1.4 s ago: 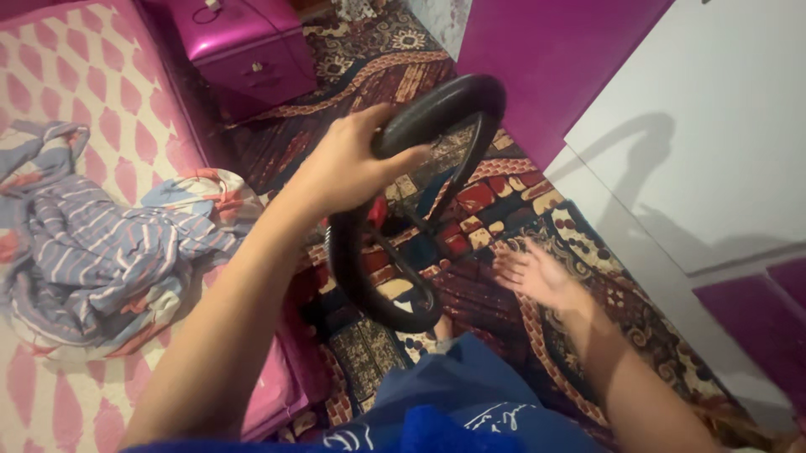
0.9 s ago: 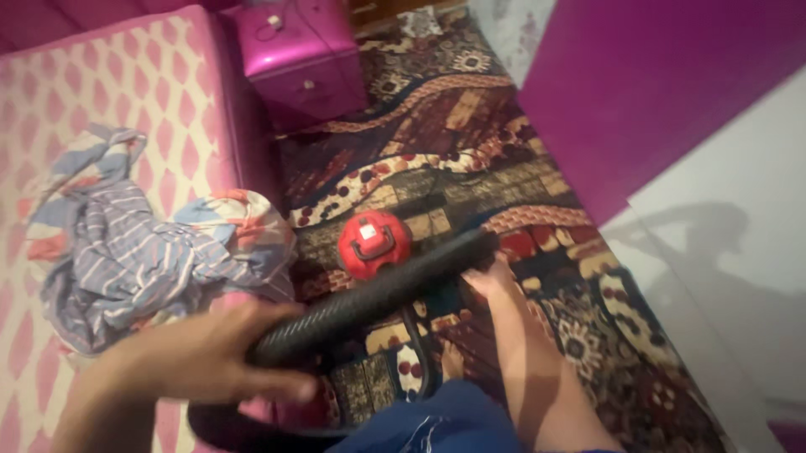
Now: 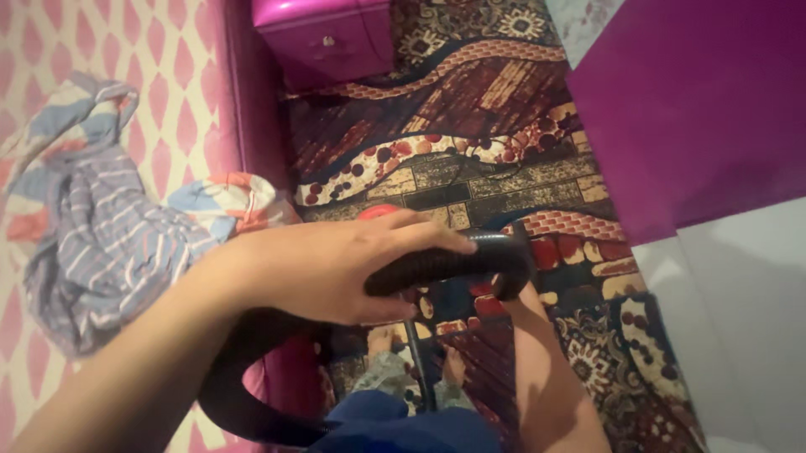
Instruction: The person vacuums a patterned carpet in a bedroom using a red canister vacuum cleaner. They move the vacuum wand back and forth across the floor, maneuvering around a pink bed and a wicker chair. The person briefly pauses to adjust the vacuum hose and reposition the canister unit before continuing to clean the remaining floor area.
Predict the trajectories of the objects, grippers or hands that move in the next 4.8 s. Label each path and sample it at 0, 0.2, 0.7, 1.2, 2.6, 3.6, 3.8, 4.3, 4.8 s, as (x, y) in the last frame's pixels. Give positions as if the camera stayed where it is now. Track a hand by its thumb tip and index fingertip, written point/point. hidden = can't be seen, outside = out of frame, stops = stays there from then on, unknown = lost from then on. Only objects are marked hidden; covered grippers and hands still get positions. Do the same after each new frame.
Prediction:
black vacuum hose with wand: (485, 253) (464, 297) (394, 320) (436, 345) (510, 442) outside outside outside outside
left hand: (407, 320)/(473, 245) (385, 338)/(452, 258) (309, 154)/(307, 143) (376, 212)/(390, 191) (421, 360)/(424, 345) outside outside outside outside
right hand: (497, 241)/(484, 239) (493, 248)/(481, 246) (438, 310)/(438, 303) (420, 343)/(447, 343) (506, 425)/(538, 413) outside outside outside outside

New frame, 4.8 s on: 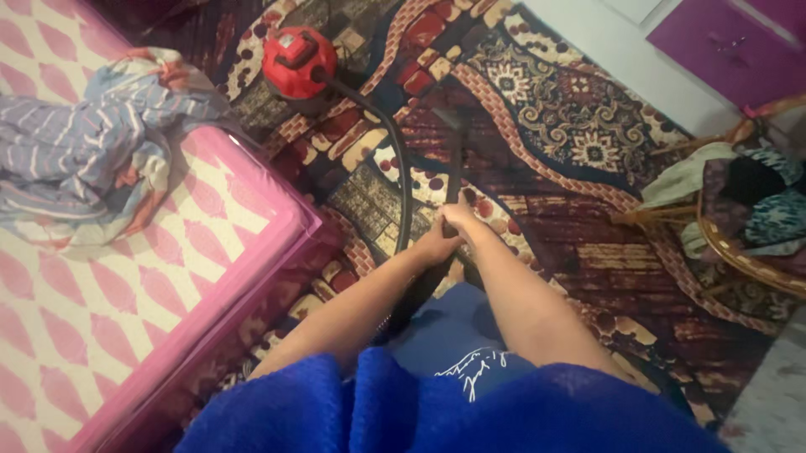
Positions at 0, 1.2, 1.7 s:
black vacuum hose with wand: (450, 226) (491, 163) (451, 193)
left hand: (464, 240)/(438, 215) (496, 177)/(479, 160) (469, 211)/(438, 191)
right hand: (436, 208)/(447, 192) (478, 149)/(491, 137) (438, 181)/(447, 162)

